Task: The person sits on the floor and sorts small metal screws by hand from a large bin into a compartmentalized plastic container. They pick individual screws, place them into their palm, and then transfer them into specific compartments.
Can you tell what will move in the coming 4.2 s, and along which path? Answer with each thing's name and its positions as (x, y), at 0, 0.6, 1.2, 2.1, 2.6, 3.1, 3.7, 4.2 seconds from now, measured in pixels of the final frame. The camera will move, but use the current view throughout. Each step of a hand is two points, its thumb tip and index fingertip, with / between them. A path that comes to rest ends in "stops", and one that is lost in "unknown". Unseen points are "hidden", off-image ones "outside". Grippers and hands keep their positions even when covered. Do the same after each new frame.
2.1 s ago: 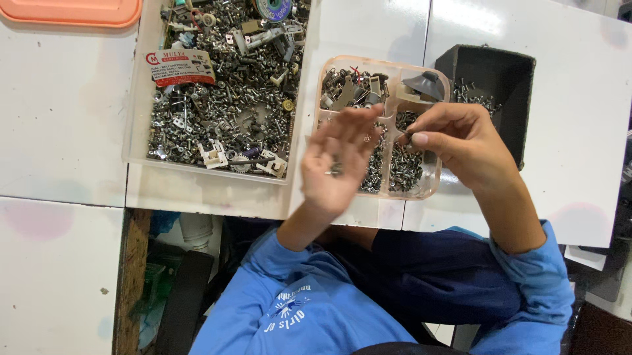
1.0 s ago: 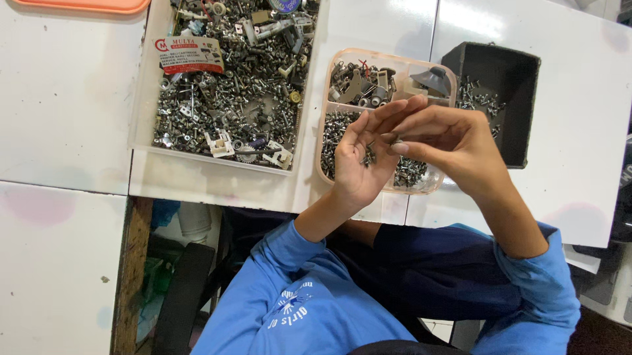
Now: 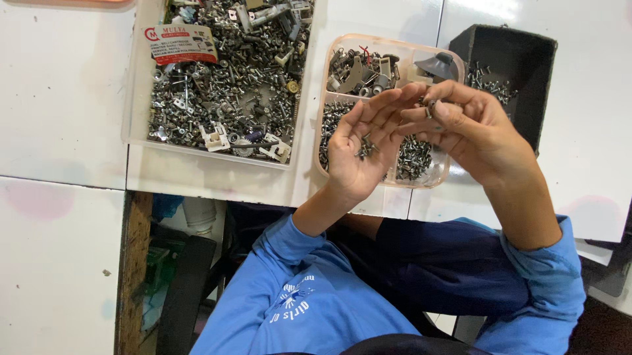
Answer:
handful of small metal screws: (364, 148) (306, 140) (305, 143) (306, 145) (304, 142) (304, 142) (311, 145) (305, 144)
small dark screw: (428, 108) (410, 128) hidden hidden hidden hidden hidden hidden
left hand: (360, 105)/(399, 94) (292, 99)/(308, 86) (286, 103)/(304, 105) (289, 102)/(303, 118) (292, 100)/(303, 115) (291, 99)/(302, 117) (299, 105)/(322, 104) (284, 104)/(306, 96)
right hand: (439, 111)/(428, 103) (415, 135)/(415, 127) (359, 124)/(359, 126) (357, 142)/(358, 135) (391, 144)/(390, 139) (355, 134)/(356, 130) (345, 131)/(339, 128) (381, 121)/(382, 109)

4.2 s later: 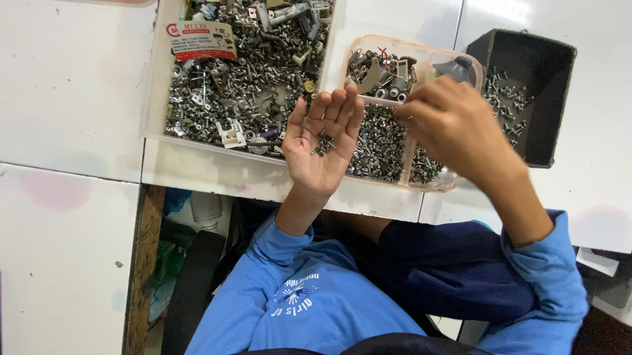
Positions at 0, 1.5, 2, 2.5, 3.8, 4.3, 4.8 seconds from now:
handful of small metal screws: (323, 144) (327, 64) (320, 63) stops
left hand: (302, 104)/(327, 97) (336, 4)/(379, 2) (328, 4)/(367, 4) (329, 12)/(366, 11) (331, 10)/(363, 15) (331, 12)/(363, 15) (332, 14)/(361, 20)
right hand: (399, 124)/(400, 112) (378, 116)/(371, 111) (384, 125)/(387, 117) (347, 122)/(341, 108) (358, 107)/(351, 111) (377, 119)/(386, 118) (364, 112)/(358, 110)

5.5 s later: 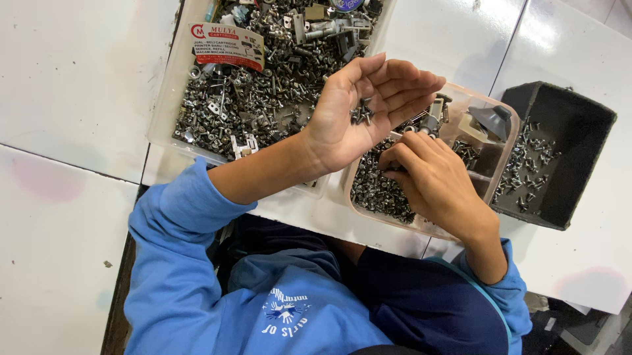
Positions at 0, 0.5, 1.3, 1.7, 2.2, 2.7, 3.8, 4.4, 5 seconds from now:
left hand: (385, 59)/(414, 77) (383, 61)/(414, 77) (383, 59)/(412, 78) (381, 63)/(409, 82) (381, 62)/(409, 80) (381, 62)/(407, 79) outside/(571, 181) (472, 170)/(441, 182) (399, 231)/(433, 136)
right hand: (389, 170)/(387, 166) (391, 178)/(360, 179) (362, 163)/(367, 161) (363, 167)/(361, 155) (377, 170)/(379, 166) (403, 184)/(400, 161) outside (574, 165)/(572, 168) (469, 186)/(468, 200)

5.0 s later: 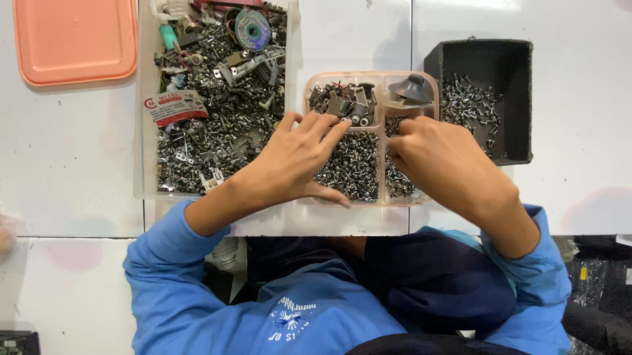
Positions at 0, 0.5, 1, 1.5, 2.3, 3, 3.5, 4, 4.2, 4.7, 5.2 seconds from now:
small black screw: hidden hidden hidden hidden hidden hidden hidden hidden (328, 147) (342, 148) (351, 140)
left hand: (351, 210)/(347, 120) (308, 214)/(338, 125) (304, 209)/(336, 125) (303, 208)/(326, 130) (305, 210)/(321, 135) stops
right hand: (398, 151)/(405, 163) (377, 149)/(387, 156) (342, 184)/(329, 172) (350, 139)/(341, 139) (361, 155)/(361, 149) (355, 177)/(341, 175) (331, 141)/(339, 141) (329, 142)/(335, 146) (336, 155)/(329, 145) (346, 149)/(340, 145) (357, 139)/(350, 142)

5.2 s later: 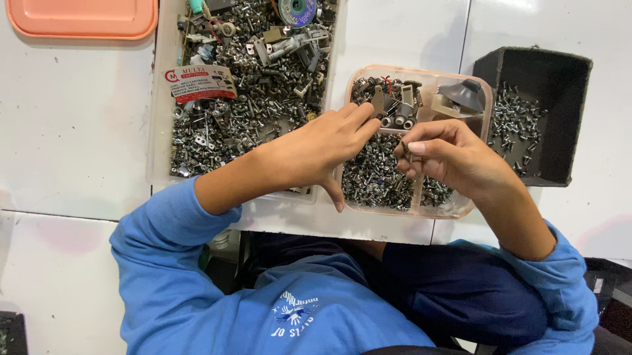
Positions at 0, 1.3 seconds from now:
right hand: (413, 149)/(403, 149) (461, 176)/(483, 186)

